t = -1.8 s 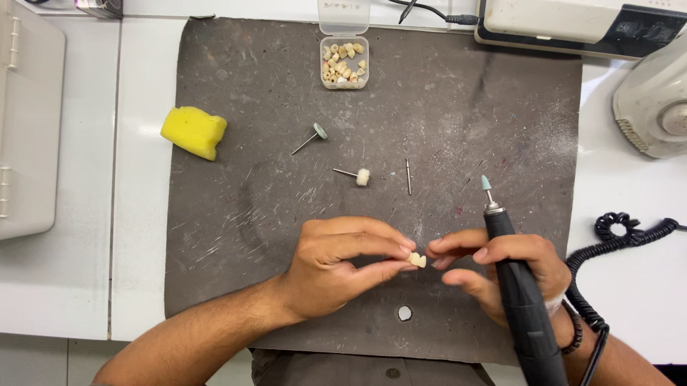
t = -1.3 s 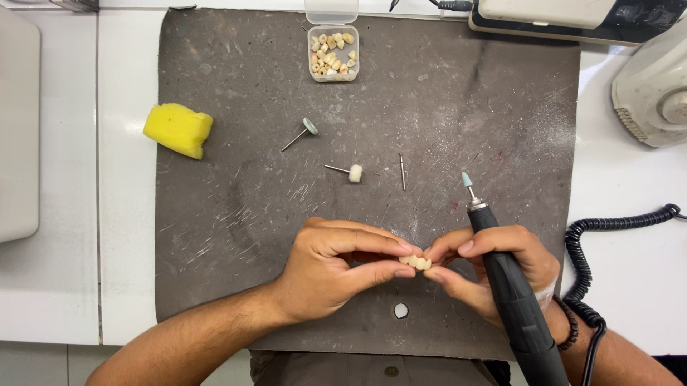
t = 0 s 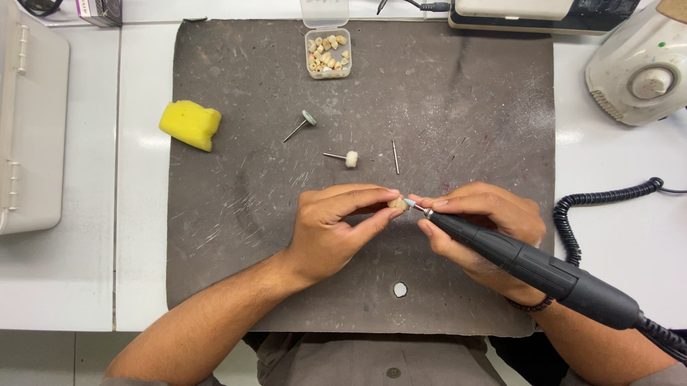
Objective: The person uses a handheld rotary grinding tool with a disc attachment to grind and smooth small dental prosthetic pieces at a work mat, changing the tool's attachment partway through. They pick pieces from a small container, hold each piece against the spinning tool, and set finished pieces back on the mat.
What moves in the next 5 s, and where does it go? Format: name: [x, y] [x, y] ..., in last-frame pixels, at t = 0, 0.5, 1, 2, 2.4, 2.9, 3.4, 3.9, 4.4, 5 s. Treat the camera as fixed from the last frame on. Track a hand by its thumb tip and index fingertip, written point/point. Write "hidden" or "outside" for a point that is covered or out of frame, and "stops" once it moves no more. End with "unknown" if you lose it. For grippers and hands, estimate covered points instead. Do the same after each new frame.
ivory dental bridge: [398, 204] [398, 206] [396, 205] [405, 215] [402, 218] [401, 220] [398, 222] [397, 223] [403, 221] [406, 219]
black handheld rotary tool: [531, 267] [535, 258] [538, 261] [534, 295] [544, 283] [541, 281] [540, 278] [539, 280] [528, 289] [504, 302]
left hand: [393, 211]/[397, 192] [394, 213]/[397, 195] [393, 214]/[397, 194] [394, 225]/[394, 216] [393, 226]/[397, 212] [395, 228]/[401, 212] [392, 229]/[399, 215] [391, 229]/[397, 215] [393, 231]/[399, 216] [397, 233]/[402, 220]
right hand: [423, 225]/[439, 203] [424, 224]/[437, 204] [429, 230]/[438, 208] [434, 244]/[452, 218] [441, 243]/[454, 220] [433, 245]/[443, 224] [430, 245]/[438, 224] [429, 247]/[437, 225] [429, 243]/[439, 220] [420, 243]/[432, 221]

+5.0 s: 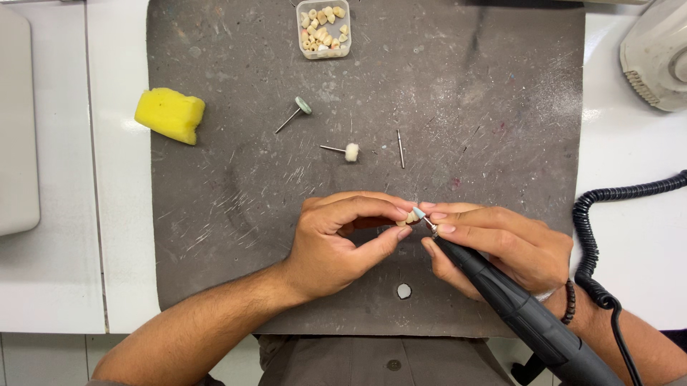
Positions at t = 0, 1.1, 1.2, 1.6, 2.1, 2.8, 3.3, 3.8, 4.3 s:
black handheld rotary tool: [521, 313] [549, 298] [551, 299] [562, 294] [551, 304] [544, 309] [555, 291] [555, 282] [551, 287]
left hand: [401, 231]/[407, 217] [398, 227]/[406, 207] [397, 227]/[405, 207] [393, 226]/[403, 209] [394, 226]/[398, 214] [398, 230]/[409, 190] [402, 229]/[410, 200] [406, 234]/[406, 206] [404, 233]/[404, 206]
right hand: [427, 243]/[441, 221] [434, 244]/[446, 219] [433, 245]/[445, 220] [442, 249]/[457, 226] [442, 247]/[460, 221] [431, 256]/[448, 229] [438, 242]/[449, 224] [436, 238]/[445, 219] [432, 241]/[442, 222]

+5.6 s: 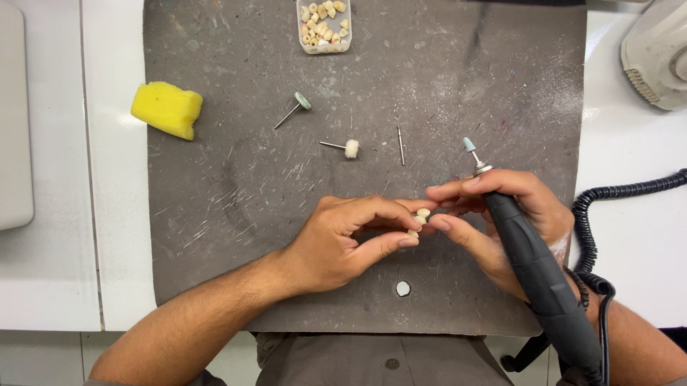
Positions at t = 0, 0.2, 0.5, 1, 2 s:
black handheld rotary tool: [536, 273] [531, 275] [535, 280] [574, 277] [564, 265]
left hand: [405, 241]/[412, 227] [401, 238]/[394, 225] [398, 227]/[410, 204] [397, 220]/[412, 206] [398, 220]/[411, 207]
right hand: [446, 218]/[468, 183] [436, 221]/[457, 189] [439, 226]/[466, 191] [467, 231]/[473, 210] [449, 239]/[455, 219]

